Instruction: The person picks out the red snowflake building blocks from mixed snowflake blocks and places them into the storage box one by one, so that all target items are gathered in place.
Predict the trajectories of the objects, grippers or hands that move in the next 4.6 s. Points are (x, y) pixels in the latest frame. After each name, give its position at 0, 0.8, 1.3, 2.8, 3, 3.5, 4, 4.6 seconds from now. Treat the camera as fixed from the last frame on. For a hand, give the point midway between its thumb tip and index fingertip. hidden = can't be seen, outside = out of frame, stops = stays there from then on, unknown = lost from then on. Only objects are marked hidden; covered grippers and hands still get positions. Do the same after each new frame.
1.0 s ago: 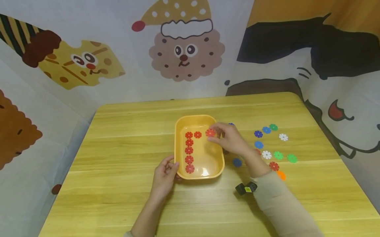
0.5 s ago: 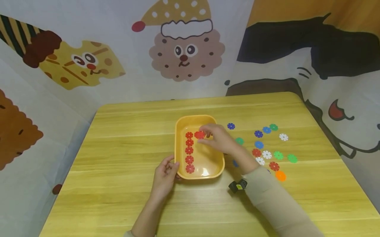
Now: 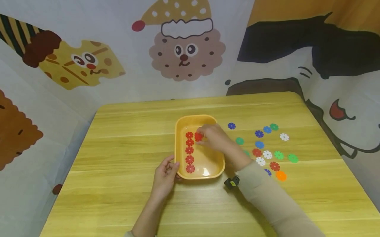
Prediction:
right hand: (197, 140) (199, 135) (212, 130) (241, 135) (243, 138) (247, 143) (256, 147) (258, 152)

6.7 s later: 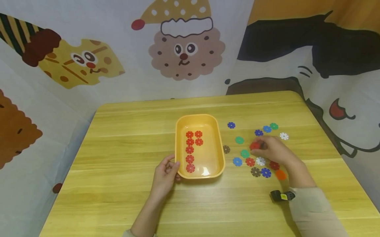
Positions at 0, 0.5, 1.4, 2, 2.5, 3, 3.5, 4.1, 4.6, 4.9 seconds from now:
red snowflake block: (255, 146) (248, 142) (232, 139) (222, 138) (212, 139) (202, 142) (200, 145) (197, 150) stops
right hand: (253, 149) (246, 145) (230, 142) (221, 140) (211, 141) (200, 145) (198, 148) (197, 146) (211, 137) (222, 136)

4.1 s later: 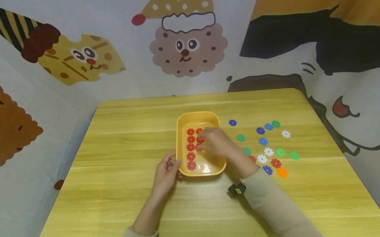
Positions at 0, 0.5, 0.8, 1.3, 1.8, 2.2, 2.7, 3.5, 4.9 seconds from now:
red snowflake block: (253, 159) (253, 159) (253, 159) (253, 159) (253, 159) (253, 159) (253, 159) (252, 159) (242, 144)
right hand: (199, 143) (213, 135) (224, 134) (233, 141) (240, 146) (243, 151) (249, 157) (252, 161) (240, 145)

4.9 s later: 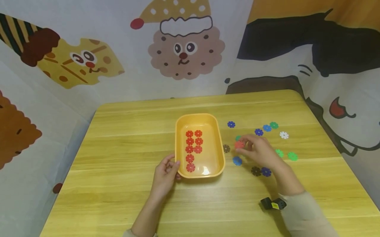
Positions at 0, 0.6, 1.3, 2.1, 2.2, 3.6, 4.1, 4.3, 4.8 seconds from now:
red snowflake block: (240, 145) (226, 141) (210, 145) (198, 152) (199, 154) (199, 159) stops
right hand: (238, 147) (223, 144) (209, 147) (197, 155) (197, 157) (227, 144) (240, 149) (244, 149) (257, 149)

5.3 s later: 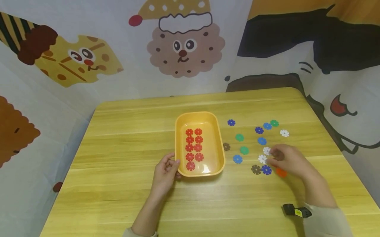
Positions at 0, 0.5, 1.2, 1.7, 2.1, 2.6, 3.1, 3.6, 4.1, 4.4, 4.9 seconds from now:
red snowflake block: hidden (276, 161) (277, 161) (277, 160) (275, 158) (273, 158) (272, 158) (272, 158) (273, 158) (267, 151) (246, 145)
right hand: (269, 158) (274, 163) (277, 164) (278, 164) (274, 160) (273, 161) (271, 161) (270, 161) (270, 161) (265, 153) (244, 148)

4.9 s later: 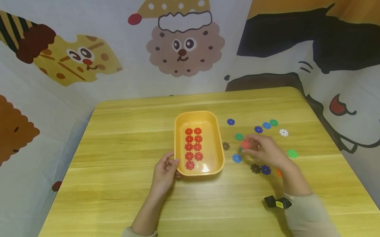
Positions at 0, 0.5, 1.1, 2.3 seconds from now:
red snowflake block: (246, 145) (231, 145) (213, 147) (200, 162)
right hand: (244, 148) (229, 147) (211, 150) (200, 169)

